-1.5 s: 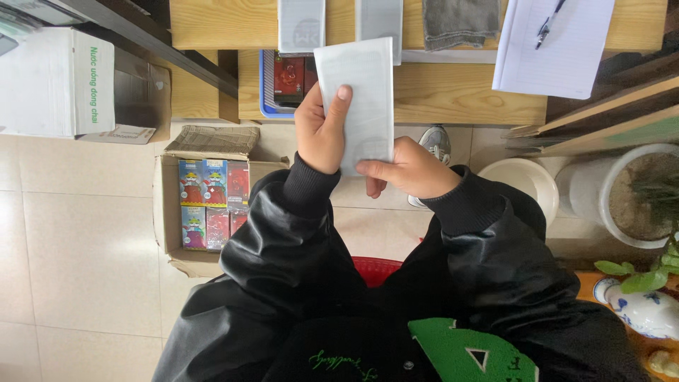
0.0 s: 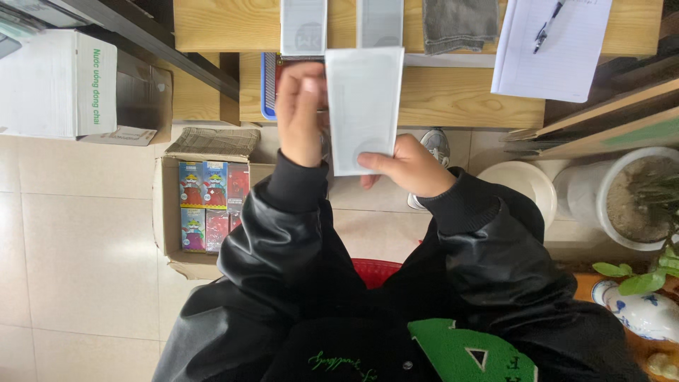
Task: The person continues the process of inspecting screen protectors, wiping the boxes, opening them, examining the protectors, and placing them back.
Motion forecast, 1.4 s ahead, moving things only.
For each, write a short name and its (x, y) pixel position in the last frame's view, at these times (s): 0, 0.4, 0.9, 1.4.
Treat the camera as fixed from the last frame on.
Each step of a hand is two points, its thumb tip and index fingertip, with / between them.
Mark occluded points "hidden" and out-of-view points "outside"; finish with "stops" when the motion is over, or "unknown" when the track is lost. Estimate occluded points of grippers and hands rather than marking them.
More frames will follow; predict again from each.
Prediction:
white screen protector sleeve: (364, 110) (408, 136) (402, 142) (367, 136)
left hand: (314, 85)/(321, 79) (399, 139)/(386, 137) (397, 137)/(389, 139) (358, 93)/(359, 88)
right hand: (361, 164)/(357, 173) (413, 104)/(405, 123) (430, 98)/(424, 109) (388, 126)/(393, 140)

